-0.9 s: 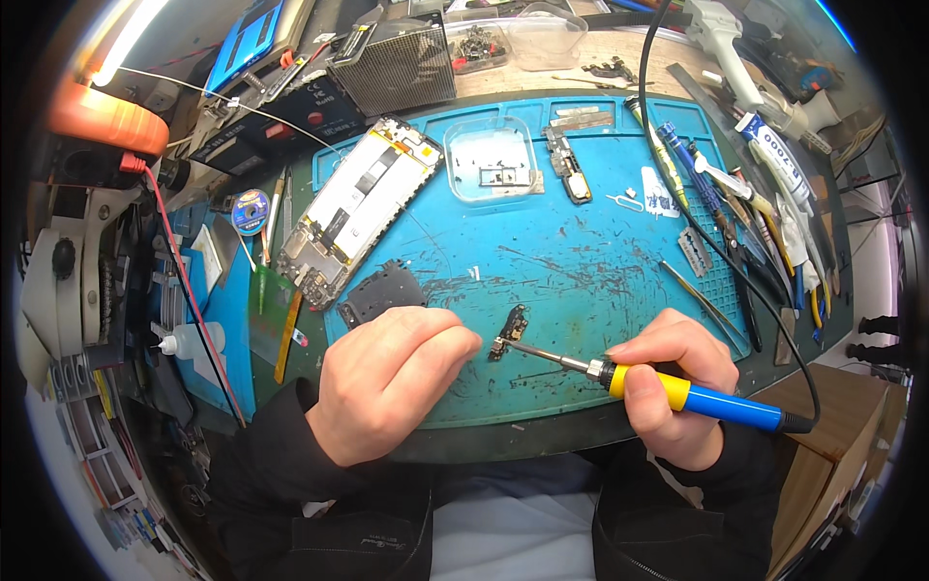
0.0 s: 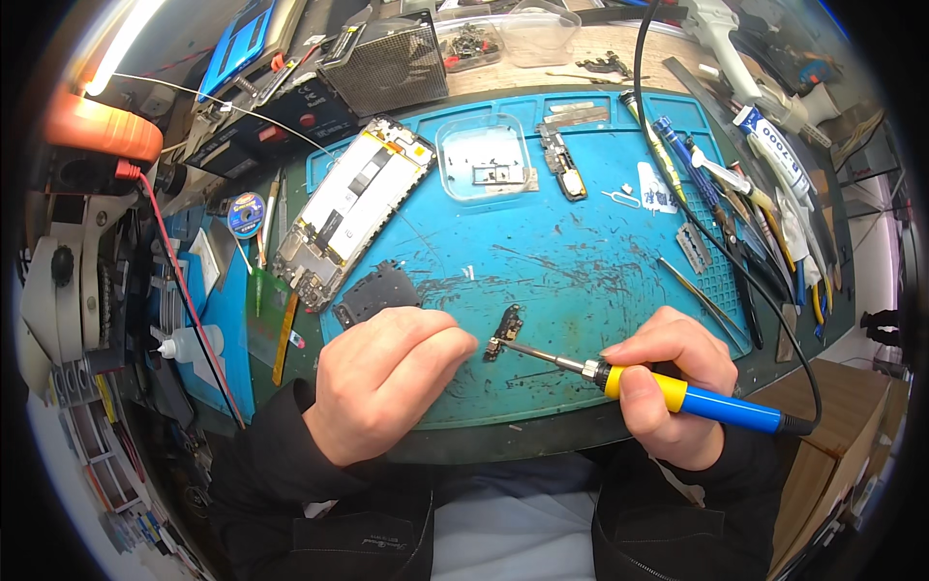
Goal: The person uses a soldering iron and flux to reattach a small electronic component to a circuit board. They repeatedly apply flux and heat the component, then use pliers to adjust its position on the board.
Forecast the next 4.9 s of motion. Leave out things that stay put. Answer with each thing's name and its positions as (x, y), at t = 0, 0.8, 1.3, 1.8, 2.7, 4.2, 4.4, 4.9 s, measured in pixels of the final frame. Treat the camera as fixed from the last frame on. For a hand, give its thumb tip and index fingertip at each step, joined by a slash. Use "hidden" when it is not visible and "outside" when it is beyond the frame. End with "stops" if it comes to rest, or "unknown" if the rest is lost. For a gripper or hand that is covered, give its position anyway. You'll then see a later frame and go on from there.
blue and yellow soldering iron: hidden (651, 389) (674, 380) (638, 433) (631, 410) (633, 408) (639, 408) (644, 393)
left hand: (452, 346)/(461, 337) (456, 362)/(452, 350) (481, 363)/(493, 337) (465, 391)/(476, 366) (473, 396)/(479, 363) stops

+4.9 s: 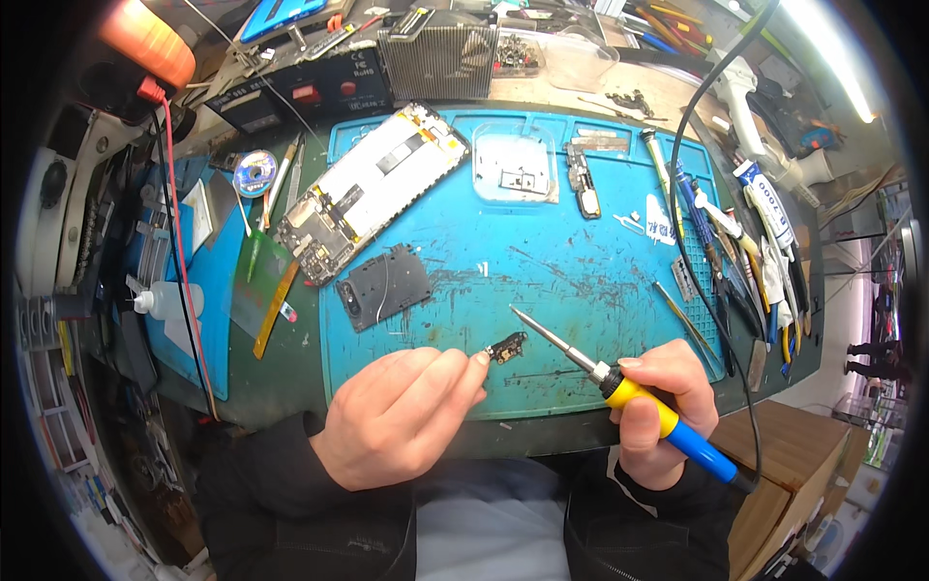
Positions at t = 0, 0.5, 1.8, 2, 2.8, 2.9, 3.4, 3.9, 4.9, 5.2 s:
blue and yellow soldering iron: (636, 399) (622, 381) (787, 350) hidden hidden hidden hidden hidden hidden hidden
small black circuit board: (507, 347) (504, 350) (489, 335) (508, 327) (508, 327) (508, 327) (508, 327) (508, 327) (488, 318) (489, 320)
flux syringe: (720, 216) (720, 216) (720, 216) (720, 216) (720, 216) (720, 216) (714, 208) (661, 368) (564, 372) (554, 374)
left hand: (465, 390)/(475, 359) (466, 394)/(475, 363) (468, 370)/(528, 318) (485, 376)/(544, 319) (492, 362)/(526, 300) (488, 363)/(519, 301) (498, 362)/(527, 293) (501, 363)/(520, 300) (482, 352)/(503, 283) (482, 354)/(501, 283)
right hand: (609, 406)/(625, 370) (576, 418)/(624, 345) (787, 348)/(801, 317) unknown

